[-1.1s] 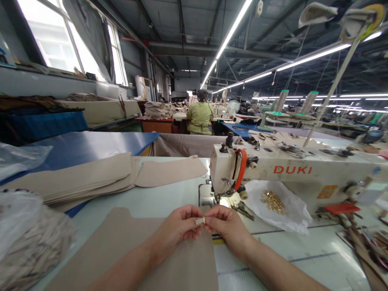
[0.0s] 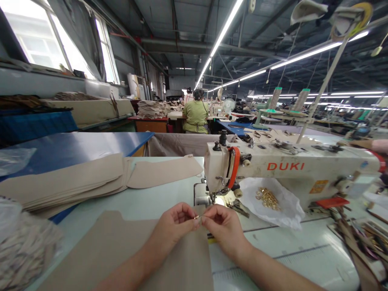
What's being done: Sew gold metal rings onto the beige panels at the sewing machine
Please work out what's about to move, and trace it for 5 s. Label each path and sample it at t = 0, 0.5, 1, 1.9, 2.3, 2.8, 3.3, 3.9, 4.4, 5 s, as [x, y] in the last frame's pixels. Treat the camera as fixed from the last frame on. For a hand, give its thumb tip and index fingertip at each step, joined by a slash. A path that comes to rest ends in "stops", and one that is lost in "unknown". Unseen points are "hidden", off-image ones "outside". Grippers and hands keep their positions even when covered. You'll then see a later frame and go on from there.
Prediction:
beige panel: [136, 255] [136, 255] [136, 255] [138, 276] [137, 277] [139, 271] [144, 261] [145, 258] stops
gold metal ring: [197, 217] [196, 219] [197, 226] hidden hidden hidden hidden hidden hidden hidden
small beige fabric tab: [199, 221] [200, 221] [202, 226] [207, 220] [209, 218] hidden hidden hidden hidden hidden
left hand: [201, 222]/[193, 219] [198, 223]/[191, 221] [194, 227]/[194, 220] [199, 226]/[203, 222] [204, 218]/[207, 227] [204, 219]/[207, 227] [206, 218]/[208, 227] stops
right hand: [201, 220]/[205, 224] [202, 221]/[205, 222] [203, 228]/[209, 229] unknown

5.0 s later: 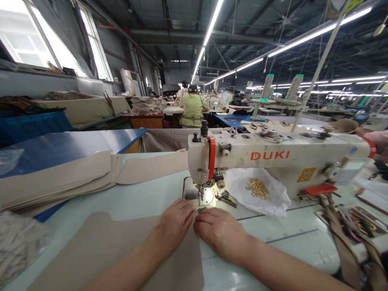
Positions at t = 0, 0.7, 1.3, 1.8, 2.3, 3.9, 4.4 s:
beige panel: [124, 252] [124, 253] [123, 253] [128, 249] [145, 225] [141, 232] [147, 223]
left hand: [194, 210]/[195, 218] [194, 211]/[195, 219] [194, 212]/[196, 217] [196, 212]/[200, 214] [199, 200]/[205, 202] [197, 210]/[204, 201] unknown
right hand: [196, 231]/[195, 234] [197, 230]/[194, 230] [196, 228]/[196, 227] [198, 226]/[199, 223] [203, 213]/[203, 211] [203, 219]/[203, 220] [203, 216]/[203, 217]

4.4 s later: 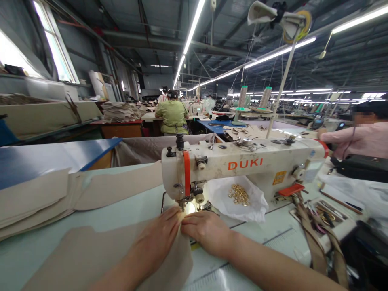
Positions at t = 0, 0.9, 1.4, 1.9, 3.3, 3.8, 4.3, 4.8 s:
beige panel: [112, 260] [107, 265] outside [23, 191] [116, 194] stops
beige panel: [30, 194] [30, 194] [30, 194] [30, 194] outside outside outside outside
right hand: [184, 237]/[184, 238] [182, 237]/[182, 235] [171, 262]/[168, 260] [173, 257]/[165, 251] [174, 253]/[167, 260] [175, 255]/[168, 259] outside/[141, 290] outside

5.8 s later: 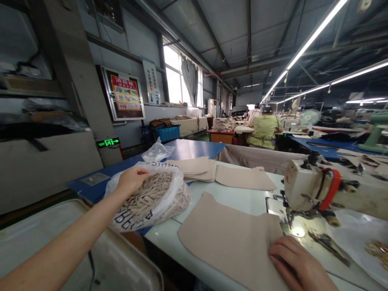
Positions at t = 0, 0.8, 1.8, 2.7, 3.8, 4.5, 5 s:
beige panel: [230, 239] [237, 218] stops
small beige fabric tab: [147, 173] [291, 239] [272, 215] [281, 222] [283, 224] stops
gold metal ring: hidden hidden hidden [291, 226] [286, 225] [288, 222] [281, 221]
left hand: [149, 171]/[149, 173] [287, 240]/[288, 241] [276, 218]/[273, 221] [275, 222]/[275, 225] [283, 227]/[283, 230] [283, 224]/[281, 228] [283, 224]/[279, 225]
right hand: [275, 258]/[271, 261] [299, 240]/[293, 242] [380, 245]/[373, 250] [296, 232]/[292, 228] [287, 226]/[284, 228] [292, 219]/[291, 226] [293, 220]/[289, 222]

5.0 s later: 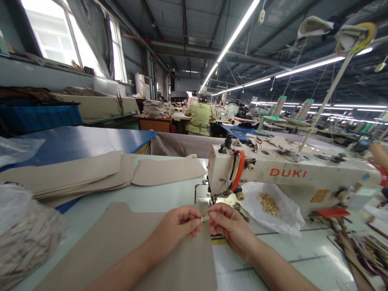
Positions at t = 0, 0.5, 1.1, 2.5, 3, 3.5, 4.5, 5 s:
small beige fabric tab: [206, 218] [200, 219] [200, 227] [206, 221] [205, 222] [204, 222] [204, 223] [208, 231]
gold metal ring: [202, 219] [204, 219] [203, 226] [203, 221] [203, 222] [202, 223] [201, 223] [204, 232]
left hand: [203, 222]/[201, 223] [204, 217]/[203, 218] [203, 229]/[199, 226] [204, 223]/[199, 218] [203, 224]/[203, 222] [202, 225]/[203, 226] [202, 226]/[202, 233] [205, 231]/[204, 234]
right hand: [211, 215]/[210, 215] [205, 221]/[209, 222] [203, 228]/[207, 229] [207, 224]/[211, 227] [206, 225]/[208, 229] [205, 224]/[207, 226] [206, 226]/[204, 229] [215, 235]/[211, 238]

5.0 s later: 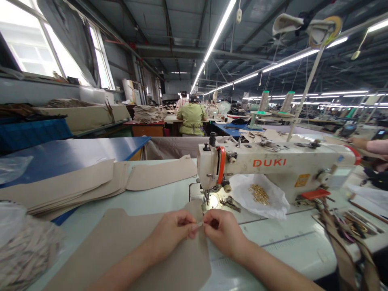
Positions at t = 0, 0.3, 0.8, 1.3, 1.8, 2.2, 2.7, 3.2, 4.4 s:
beige panel: [135, 253] [133, 256] [128, 267] [129, 265] [131, 261] [132, 261] [133, 258] [135, 251] [132, 258]
small beige fabric tab: [201, 225] [203, 219] [198, 216] [200, 215] [202, 215] [201, 215] hidden hidden hidden
gold metal ring: [197, 226] [199, 219] [193, 217] hidden hidden hidden hidden hidden hidden
left hand: [197, 225]/[197, 228] [192, 216]/[196, 206] [189, 224]/[195, 215] [195, 217]/[198, 225] [194, 217]/[198, 224] [195, 216]/[198, 224] [195, 217]/[199, 223] stops
right hand: [208, 227]/[205, 231] [206, 222]/[207, 222] [201, 218]/[201, 219] [200, 217]/[202, 218] [209, 220]/[203, 223] [208, 221]/[202, 224] [208, 245]/[206, 242] [203, 241]/[203, 245] [201, 235]/[200, 231]

